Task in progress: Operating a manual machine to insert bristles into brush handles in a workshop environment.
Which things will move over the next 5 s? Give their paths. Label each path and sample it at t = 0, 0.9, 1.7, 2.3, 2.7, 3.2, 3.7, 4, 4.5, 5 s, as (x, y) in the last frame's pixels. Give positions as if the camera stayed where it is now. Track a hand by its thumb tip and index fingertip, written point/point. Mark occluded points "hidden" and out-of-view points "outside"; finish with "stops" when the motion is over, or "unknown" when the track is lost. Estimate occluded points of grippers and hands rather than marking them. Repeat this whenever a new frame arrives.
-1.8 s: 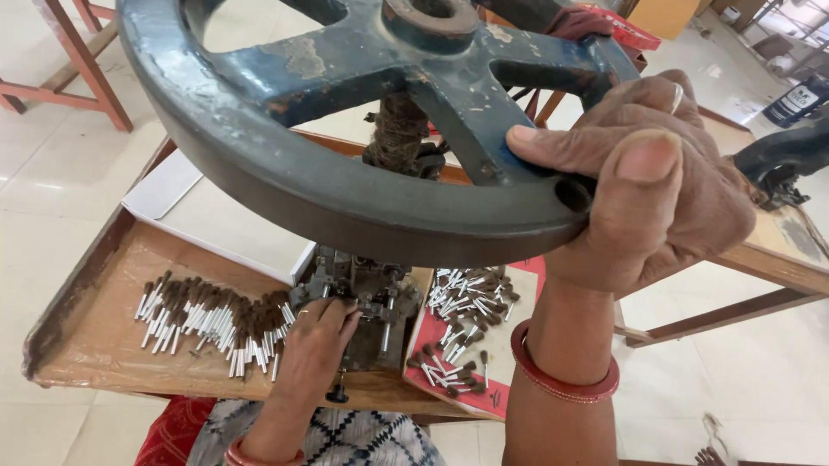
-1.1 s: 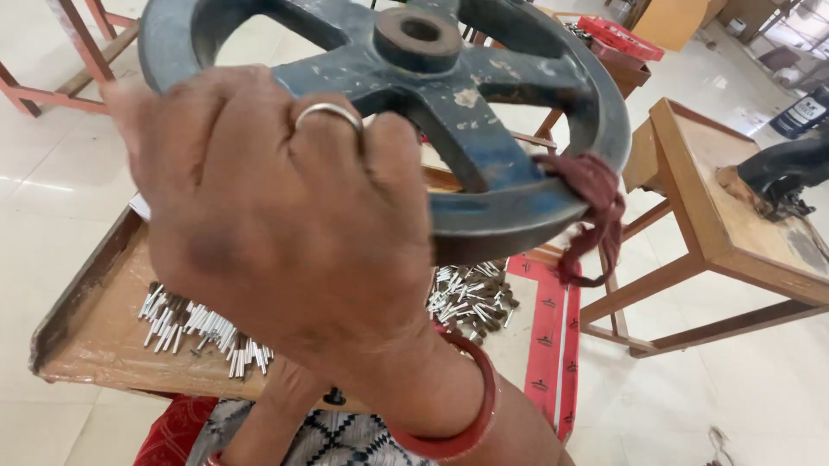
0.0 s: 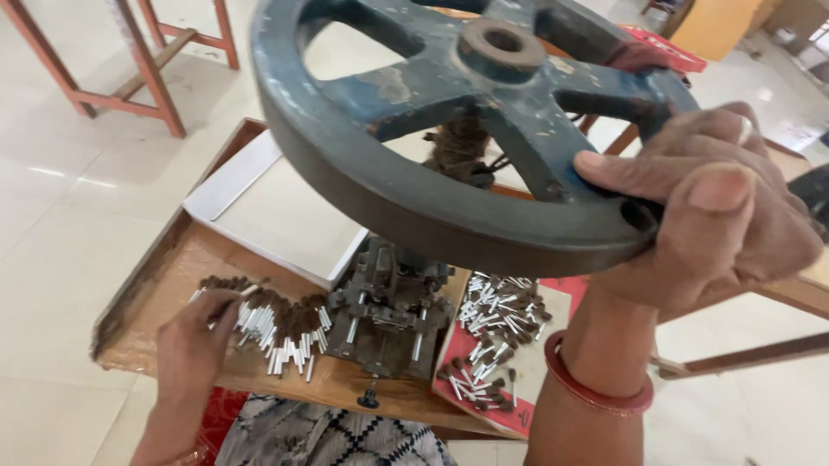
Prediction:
blue metal press flywheel: (495, 75) (509, 70) (478, 72) (494, 58) (505, 63) (530, 82) (533, 73) (488, 48) (480, 61) (505, 75)
small brush with silver ferrule: (250, 289) (399, 319) (418, 324) hidden hidden hidden hidden hidden hidden hidden
small brush with silver ferrule: hidden hidden hidden hidden (364, 318) (401, 314) (412, 313) (417, 313) hidden hidden
small brush with silver ferrule: hidden hidden hidden hidden hidden hidden hidden hidden (195, 301) (350, 323)
left hand: (239, 308)/(236, 298) (404, 363)/(394, 312) (394, 333)/(426, 315) (186, 302)/(183, 305) (356, 329)/(357, 317) (407, 349)/(392, 305) (407, 341)/(402, 318) (405, 323)/(422, 310) (196, 302)/(189, 300) (352, 330)/(344, 322)
right hand: (642, 166)/(605, 149) (757, 149)/(637, 149) (704, 157)/(608, 170) (712, 156)/(615, 159) (747, 179)/(633, 161) (723, 171)/(615, 166) (334, 104)/(387, 175) (746, 130)/(612, 152) (700, 155)/(598, 164) (709, 190)/(616, 168)

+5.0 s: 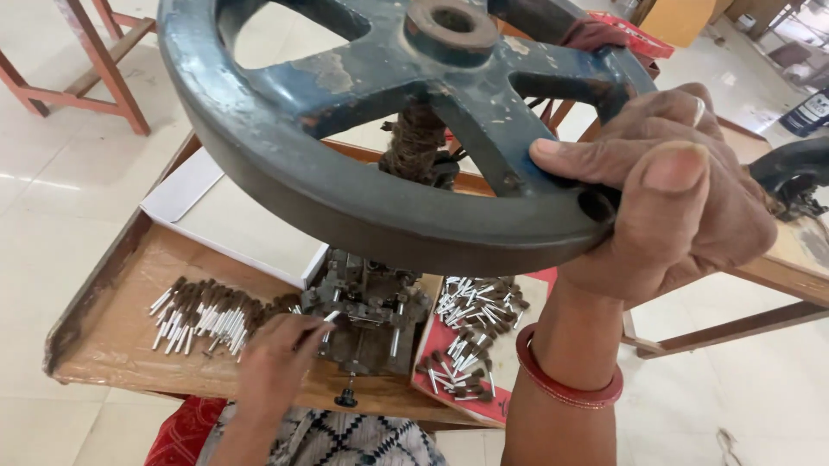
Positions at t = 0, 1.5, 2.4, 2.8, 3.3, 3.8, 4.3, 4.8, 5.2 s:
blue metal press flywheel: (446, 52) (455, 50) (446, 46) (457, 56) (425, 47) (439, 54) (447, 56) (465, 43) (450, 25)
small brush with silver ferrule: (164, 296) (164, 296) (164, 296) (164, 296) (164, 296) (164, 296) (215, 289) (375, 312) (376, 310)
left hand: (327, 329)/(319, 321) (457, 368)/(445, 348) (363, 320)/(356, 315) (382, 361)/(367, 312) (380, 338)/(377, 302) (410, 365)/(401, 347) (217, 303)/(214, 296) (387, 323)/(366, 305) (384, 348)/(370, 307)
right hand: (660, 168)/(571, 149) (672, 132)/(561, 140) (693, 151)/(587, 141) (706, 158)/(589, 141) (269, 135)/(339, 136) (593, 177)/(586, 173) (670, 140)/(587, 149) (681, 130)/(574, 143) (651, 128)/(561, 156)

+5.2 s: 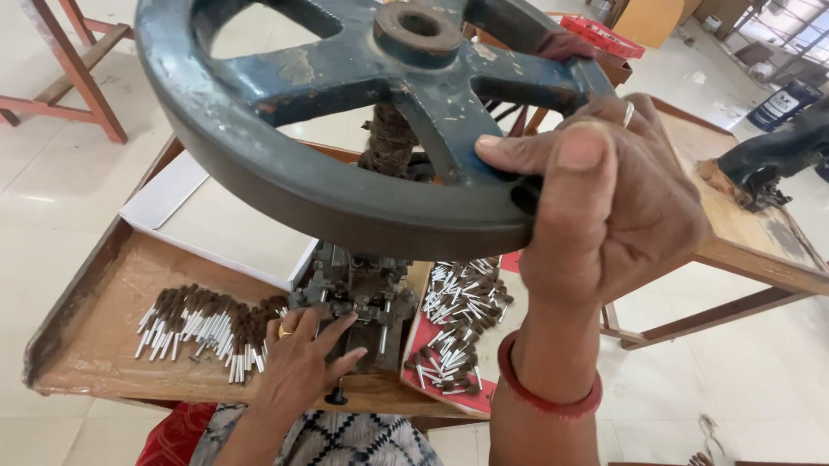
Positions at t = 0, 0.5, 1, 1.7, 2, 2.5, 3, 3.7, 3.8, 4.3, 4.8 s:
blue metal press flywheel: (414, 54) (401, 66) (414, 63) (424, 60) (442, 68) (431, 70) (427, 70) (441, 68) (444, 79) (395, 59) (426, 64)
small brush with silver ferrule: hidden hidden hidden (327, 321) (351, 317) (358, 318) (359, 319) (361, 320) (364, 321) (375, 324) hidden
small brush with silver ferrule: hidden hidden hidden (156, 309) (156, 309) (156, 309) (156, 309) (156, 309) (156, 309) (156, 309) (117, 325)
left hand: (364, 355)/(350, 315) (351, 336)/(373, 317) (153, 326)/(148, 324) (321, 328)/(319, 322) (363, 326)/(346, 312) (361, 359)/(355, 317) (362, 359)/(357, 317) (364, 356)/(356, 320) (362, 349)/(356, 323) (364, 335)/(380, 322) (134, 322)/(129, 329)
right hand: (583, 147)/(517, 170) (593, 147)/(518, 168) (543, 216)/(517, 159) (604, 160)/(524, 164) (599, 147)/(516, 157) (592, 157)/(514, 167) (593, 152)/(517, 163) (582, 154)/(512, 172) (433, 155)/(437, 212) (601, 144)/(509, 160) (555, 221)/(527, 146)

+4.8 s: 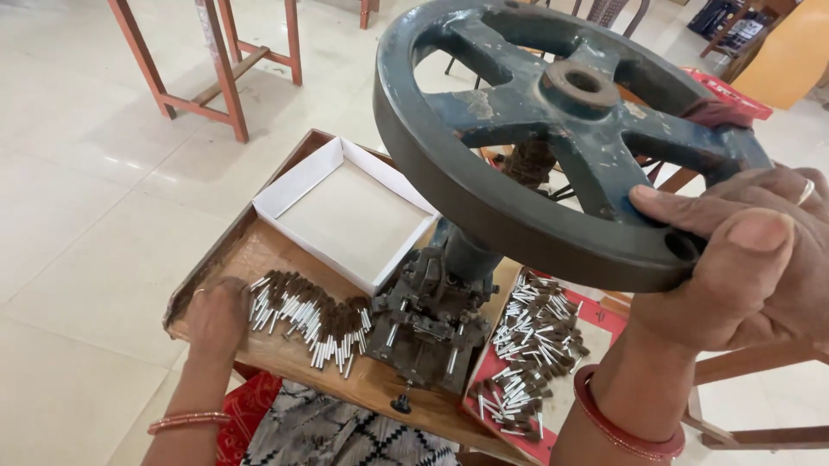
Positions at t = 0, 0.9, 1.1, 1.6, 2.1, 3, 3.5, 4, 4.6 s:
blue metal press flywheel: (573, 106) (622, 122) (624, 116) (608, 122) (582, 111) (630, 113) (641, 119) (611, 110) (569, 113)
small brush with silver ferrule: (255, 285) (485, 314) (484, 318) (461, 324) hidden hidden hidden hidden hidden
left hand: (246, 287)/(241, 292) (438, 356)/(432, 314) (434, 363)/(428, 322) (430, 347)/(422, 315) (389, 333)/(370, 354) (430, 323)/(424, 317) (431, 359)/(430, 322) (434, 337)/(435, 321) (248, 282)/(245, 285)
right hand: (678, 269)/(661, 193) (765, 217)/(663, 209) (774, 217)/(664, 204) (560, 201)/(551, 186) (703, 222)/(665, 204) (775, 215)/(673, 204) (784, 206)/(666, 207) (686, 199)/(616, 192) (655, 268)/(650, 211)

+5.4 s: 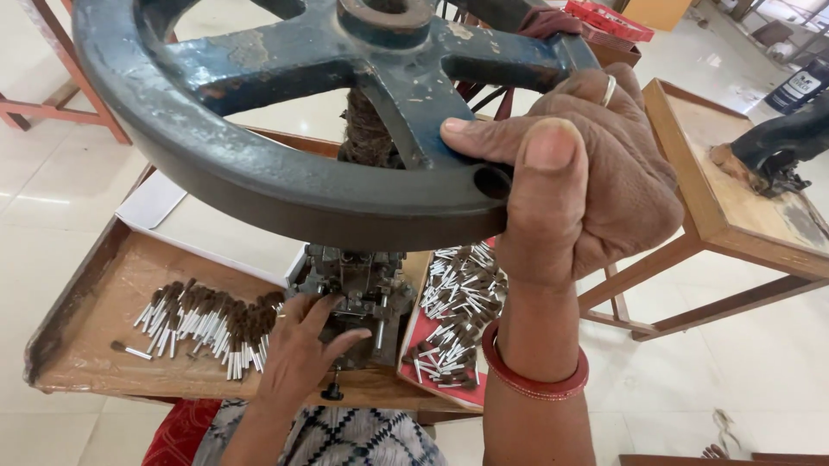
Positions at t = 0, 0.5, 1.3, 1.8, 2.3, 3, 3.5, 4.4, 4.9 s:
blue metal press flywheel: (381, 36) (390, 48) (340, 33) (362, 2) (327, 1) (334, 25) (347, 25) (369, 55) (315, 60)
small brush with silver ferrule: hidden hidden hidden (114, 307) (106, 316) (106, 320) (227, 321) (353, 316) hidden
left hand: (363, 333)/(341, 299) (348, 336)/(348, 306) (188, 311)/(179, 319) (119, 332)/(92, 329) (106, 343)/(86, 348) (110, 339)/(86, 352) (221, 341)/(220, 328) (357, 364)/(347, 313) (351, 339)/(349, 321)
right hand: (548, 134)/(478, 137) (315, 124)/(359, 185) (492, 125)/(462, 138) (545, 88)/(461, 111) (528, 81)/(455, 101) (522, 116)/(458, 125) (534, 119)/(465, 127) (540, 145)/(478, 132) (116, 73)/(232, 146)

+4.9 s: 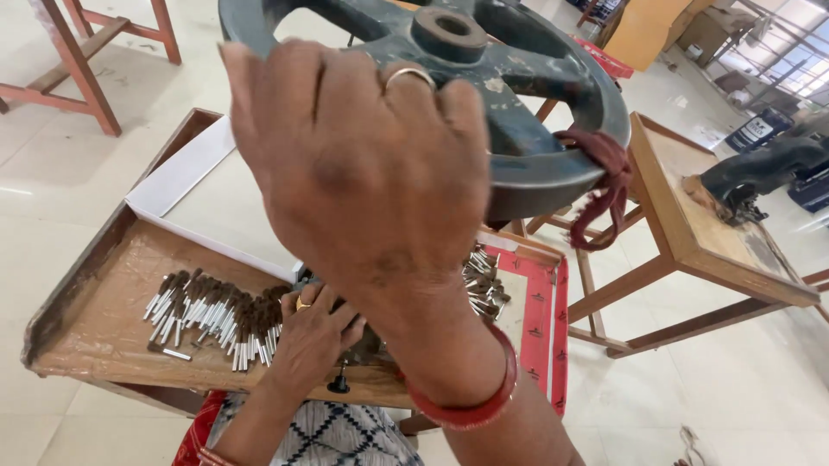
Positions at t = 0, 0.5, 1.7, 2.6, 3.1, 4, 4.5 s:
blue metal press flywheel: (446, 49) (431, 27) (453, 44) (448, 13) (442, 27) (451, 24) (452, 28)
small brush with silver ferrule: hidden hidden (154, 280) (154, 280) (154, 280) (154, 279) (363, 300)
left hand: (363, 327)/(361, 309) (414, 336)/(427, 314) (358, 315)/(347, 309) (364, 340)/(350, 297) (361, 321)/(354, 302) (150, 296)/(138, 295) (355, 308)/(345, 304)
right hand: (294, 44)/(351, 117) (620, 116)/(541, 132) (633, 139)/(550, 142) (631, 103)/(532, 116) (596, 129)/(518, 146) (620, 119)/(540, 124) (621, 115)/(535, 129)

